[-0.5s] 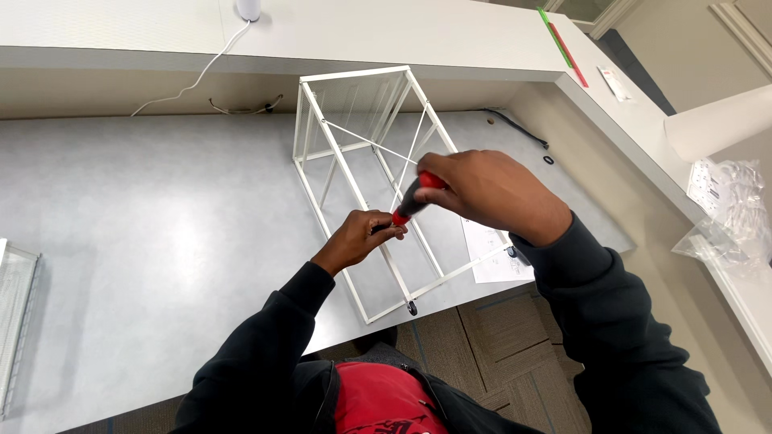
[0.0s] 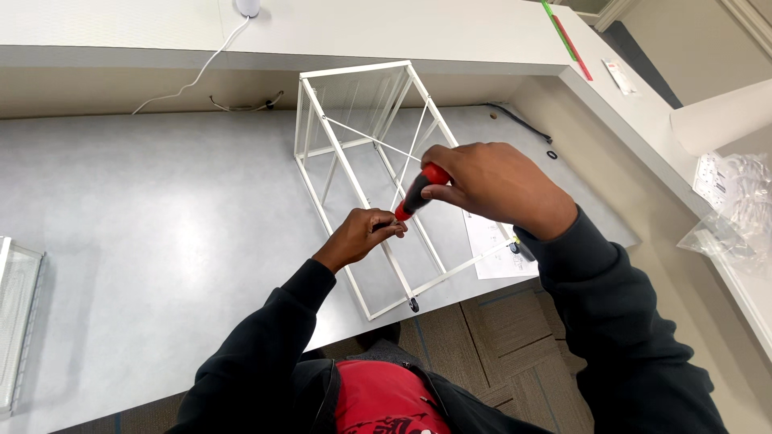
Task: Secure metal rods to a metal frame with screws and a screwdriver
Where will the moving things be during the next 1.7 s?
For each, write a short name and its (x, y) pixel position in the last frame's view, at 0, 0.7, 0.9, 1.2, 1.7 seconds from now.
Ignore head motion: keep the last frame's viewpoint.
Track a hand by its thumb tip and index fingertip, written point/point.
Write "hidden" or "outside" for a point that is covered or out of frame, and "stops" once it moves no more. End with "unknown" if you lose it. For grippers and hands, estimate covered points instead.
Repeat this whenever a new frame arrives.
red and black screwdriver: (416, 194) (412, 199) (409, 198) (429, 205) (465, 261)
left hand: (403, 227)/(393, 238) (398, 232)/(397, 240) (399, 233)/(396, 243) (396, 236)/(403, 238) (419, 248)/(424, 238)
right hand: (426, 191)/(424, 167) (419, 207)/(420, 175) (418, 205)/(416, 173) (435, 214)/(436, 177) (475, 280)/(471, 252)

